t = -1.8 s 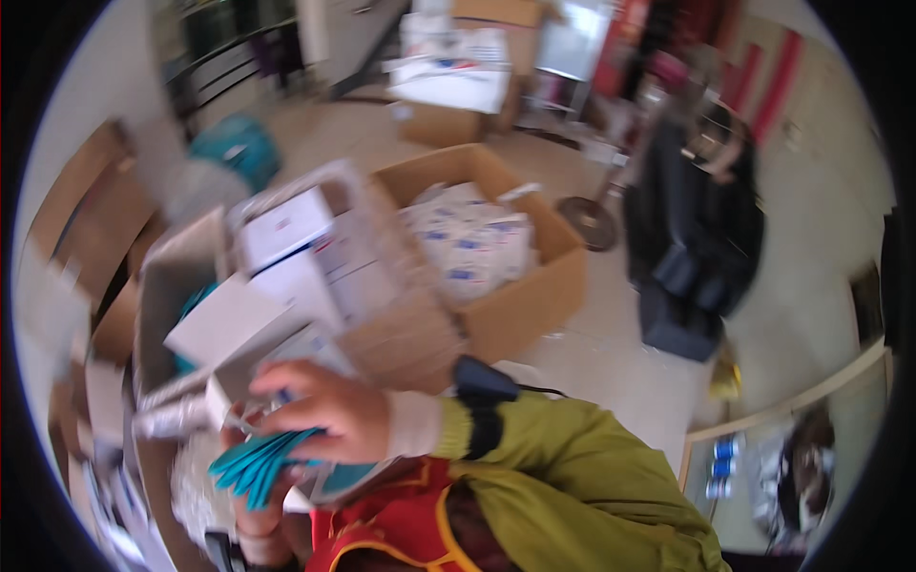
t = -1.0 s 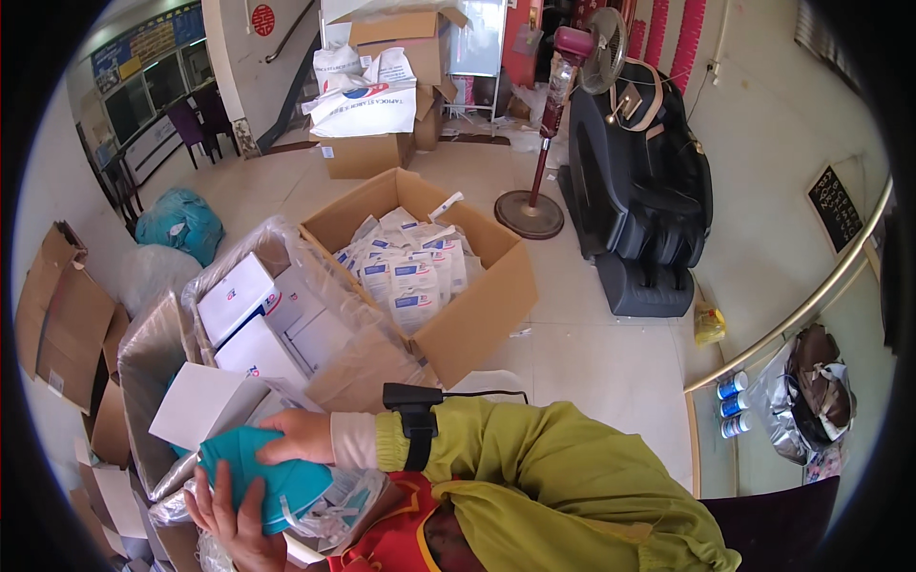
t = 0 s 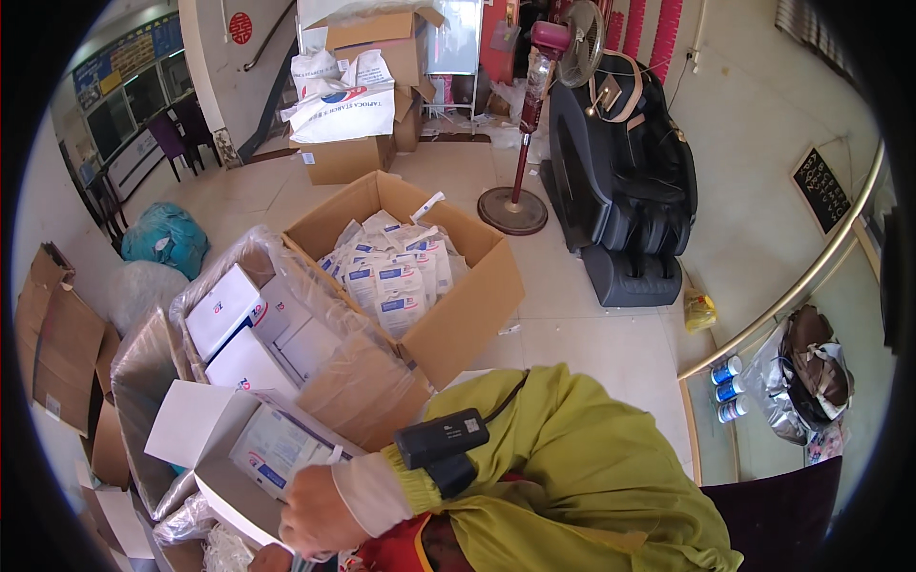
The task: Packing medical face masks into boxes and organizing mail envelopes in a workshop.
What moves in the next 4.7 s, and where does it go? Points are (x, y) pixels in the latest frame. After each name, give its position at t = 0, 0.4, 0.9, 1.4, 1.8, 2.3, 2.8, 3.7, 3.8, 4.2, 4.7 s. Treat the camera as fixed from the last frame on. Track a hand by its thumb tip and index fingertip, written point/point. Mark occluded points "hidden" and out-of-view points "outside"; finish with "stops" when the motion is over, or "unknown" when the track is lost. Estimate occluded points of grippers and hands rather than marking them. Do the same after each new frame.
stack of teal face masks: (263, 522) (277, 535) (296, 552) (242, 509) (235, 509) (225, 509) (215, 509) (272, 522) (272, 532) (311, 562) outside
bundle of white elastic straps: hidden hidden hidden (290, 530) (275, 521) (384, 539) (339, 415) (234, 505) (260, 516) (266, 551) outside
left hand: outside/(304, 568) outside outside (255, 543)/(239, 540) (299, 569)/(281, 548) outside (238, 554)/(232, 553) (283, 546)/(263, 518) (287, 554)/(268, 528) outside/(299, 550) outside
right hand: (310, 549)/(303, 527) outside (356, 569)/(347, 546) (307, 538)/(319, 533) (305, 531)/(297, 522) (433, 566)/(436, 546) (335, 417)/(335, 427) (247, 513)/(231, 515) (282, 518)/(257, 519) (287, 563)/(249, 559) outside/(425, 570)

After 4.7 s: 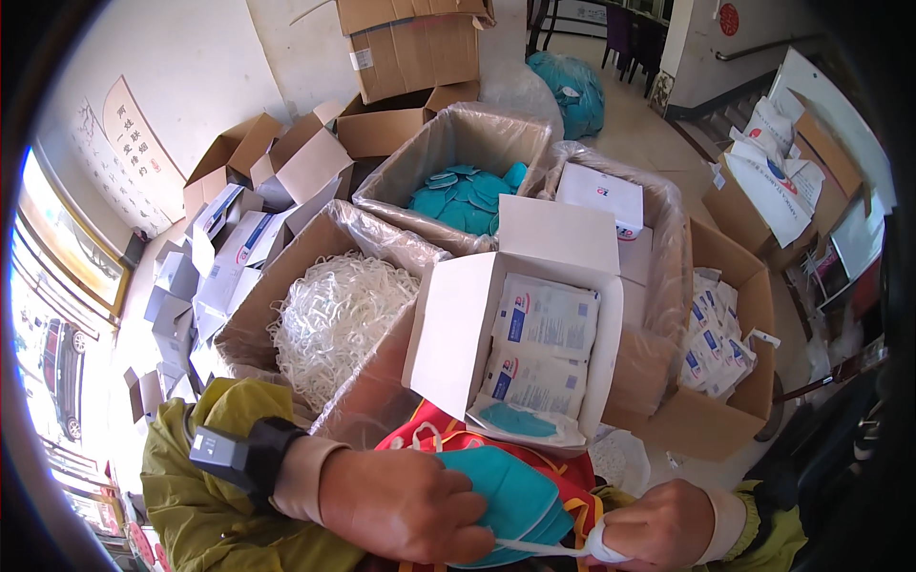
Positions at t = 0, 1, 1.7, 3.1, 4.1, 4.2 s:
stack of teal face masks: (508, 500) (500, 476) (492, 287) (513, 386) (490, 295) (507, 288)
bundle of white elastic straps: (598, 543) (567, 500) (560, 359) (574, 381) (561, 323) (548, 343)
left hand: (453, 542)/(449, 529) (447, 501)/(457, 489) (484, 304)/(474, 273) (499, 392)/(522, 362) (453, 326)/(464, 318) (467, 318)/(481, 310)
right hand: (597, 560)/(605, 544) (561, 506)/(577, 496) (580, 333)/(558, 308) (564, 398)/(541, 380) (580, 297)/(558, 290) (563, 329)/(539, 316)

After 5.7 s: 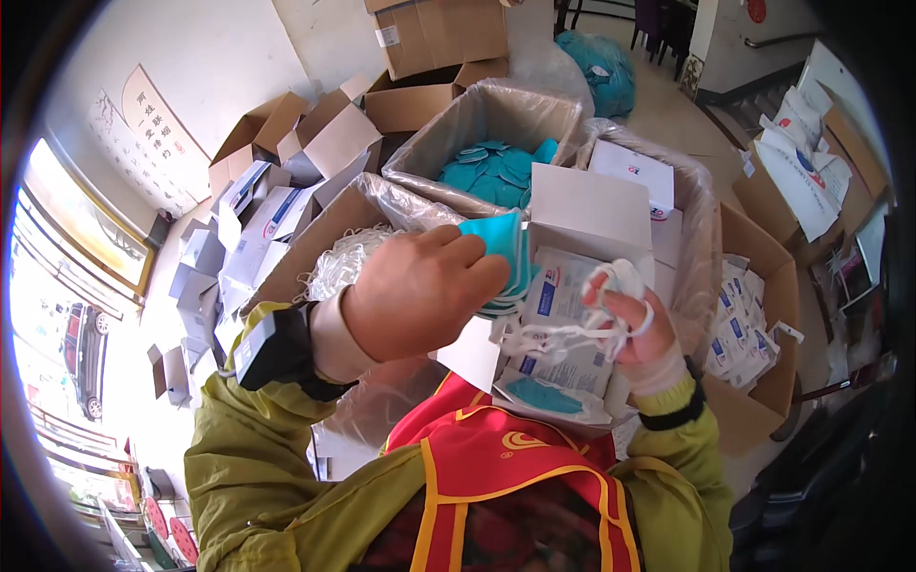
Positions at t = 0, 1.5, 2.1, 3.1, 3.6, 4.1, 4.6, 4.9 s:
stack of teal face masks: (501, 260) (428, 241) hidden hidden hidden hidden hidden hidden
bundle of white elastic straps: (604, 312) (663, 386) (574, 280) hidden hidden hidden hidden hidden
open white mask box: (565, 317) (565, 317) (565, 317) (565, 317) (572, 318) (560, 296) (561, 312) (561, 312)
left hand: (467, 301)/(475, 285) (431, 248)/(427, 231) (504, 220)/(496, 205) (323, 275)/(300, 250) (517, 330)/(512, 290) (501, 290)/(505, 257) (522, 315)/(525, 285) (536, 328)/(535, 327)
right hand: (612, 299)/(598, 292) (656, 388)/(658, 392) (573, 239)/(571, 247) (555, 270)/(537, 256) (614, 369)/(621, 338) (560, 360)/(565, 313) (577, 354)/(578, 351) (557, 340)/(563, 337)

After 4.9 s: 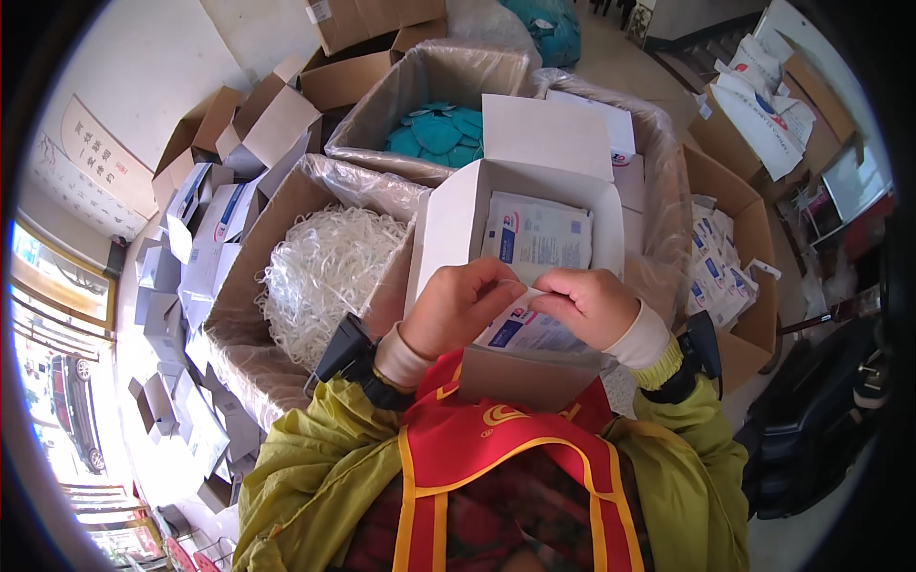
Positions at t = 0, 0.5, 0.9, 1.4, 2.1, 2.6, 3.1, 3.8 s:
bunch of white mask wrappers: (530, 323) (503, 318) (554, 340) (527, 343) (541, 316) (539, 319) (533, 345) (550, 362)
bunch of teal face masks: hidden hidden hidden (494, 317) (349, 326) (423, 344) (467, 364) (417, 389)
left hand: (513, 292)/(512, 292) (486, 240)/(485, 258) (490, 315)/(503, 272) (500, 342)/(508, 333) (327, 223)/(336, 273) (474, 269)/(469, 238) (508, 274)/(506, 282) (497, 333)/(517, 310)
right hand: (538, 303)/(543, 298) (524, 324)/(527, 323) (572, 308)/(577, 301) (543, 314)/(540, 302) (516, 282)/(524, 267) (519, 281)/(528, 272) (537, 310)/(544, 309) (554, 322)/(565, 322)

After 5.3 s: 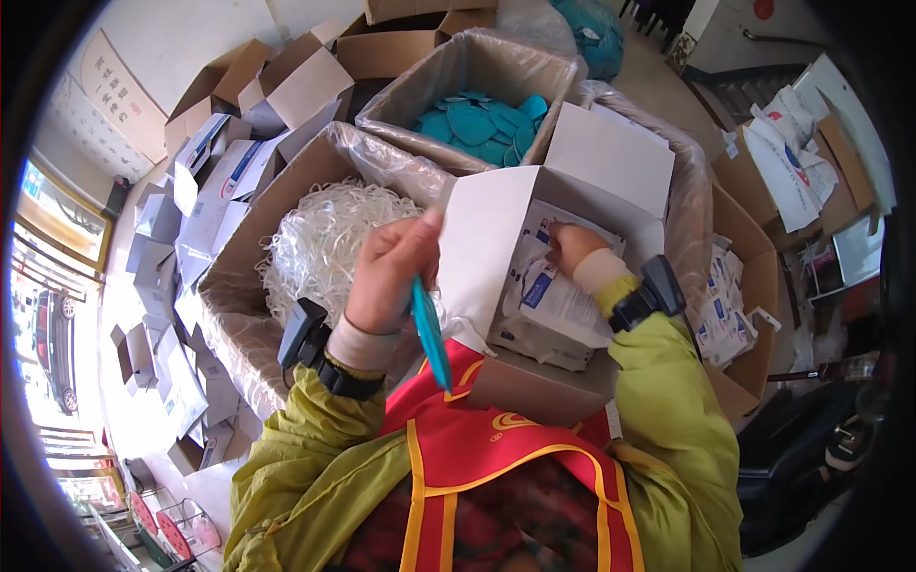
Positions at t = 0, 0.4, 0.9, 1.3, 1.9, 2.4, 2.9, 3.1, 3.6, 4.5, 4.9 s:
bunch of white mask wrappers: (561, 300) (579, 377) (562, 403) (585, 402) (552, 413) (570, 388) (573, 276) (564, 272) (559, 278) (577, 401) (559, 414)
bunch of teal face masks: (429, 332) (487, 368) (470, 341) (433, 360) (457, 421) (465, 352) (325, 323) (371, 324) (434, 330) (496, 376) (511, 363)
left hand: (425, 218)/(421, 264) (537, 296)/(550, 289) (514, 232)/(514, 251) (515, 313)/(526, 290) (528, 363)/(539, 329) (488, 307)/(476, 288) (267, 237)/(286, 245) (304, 204)/(334, 272) (465, 237)/(449, 262) (580, 327)/(561, 320) (556, 261)/(541, 272)
right hand: (548, 254)/(549, 237) (584, 307)/(599, 306) (572, 404)/(587, 406) (605, 357)/(619, 359) (554, 359)/(550, 338) (586, 342)/(594, 334) (576, 227)/(583, 224) (554, 230)/(559, 221) (561, 234)/(556, 223) (612, 324)/(597, 323) (593, 355)/(588, 349)

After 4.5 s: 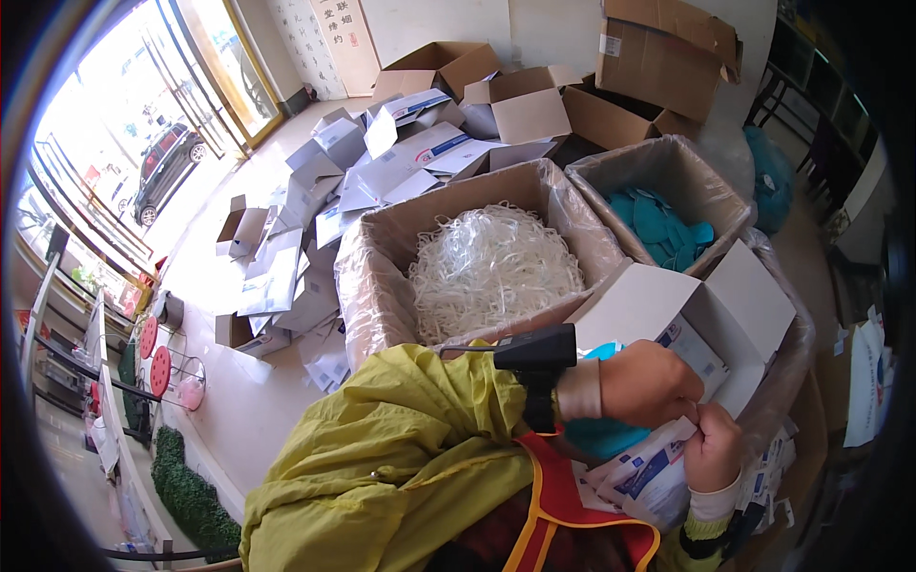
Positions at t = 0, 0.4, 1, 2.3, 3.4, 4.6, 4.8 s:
bunch of white mask wrappers: (644, 475) (632, 474) (648, 475) (778, 480) hidden hidden hidden
bunch of teal face masks: (604, 422) (610, 423) (577, 437) (652, 373) (588, 358) (621, 425) (596, 388)
white and blue mask packet: hidden hidden hidden (651, 405) (651, 405) (689, 443) (680, 424)
left hand: (683, 414)/(673, 403) (687, 361)/(671, 365) (640, 429)/(666, 425) (666, 318)/(666, 312) (616, 254)/(597, 291) (672, 367)/(665, 382) (659, 337)/(649, 350)
right hand: (699, 429)/(690, 422) (680, 440)/(682, 432) (684, 442)/(691, 434) (802, 507)/(797, 520) (699, 367)/(697, 356) (675, 407)/(682, 408) (645, 447)/(654, 447)

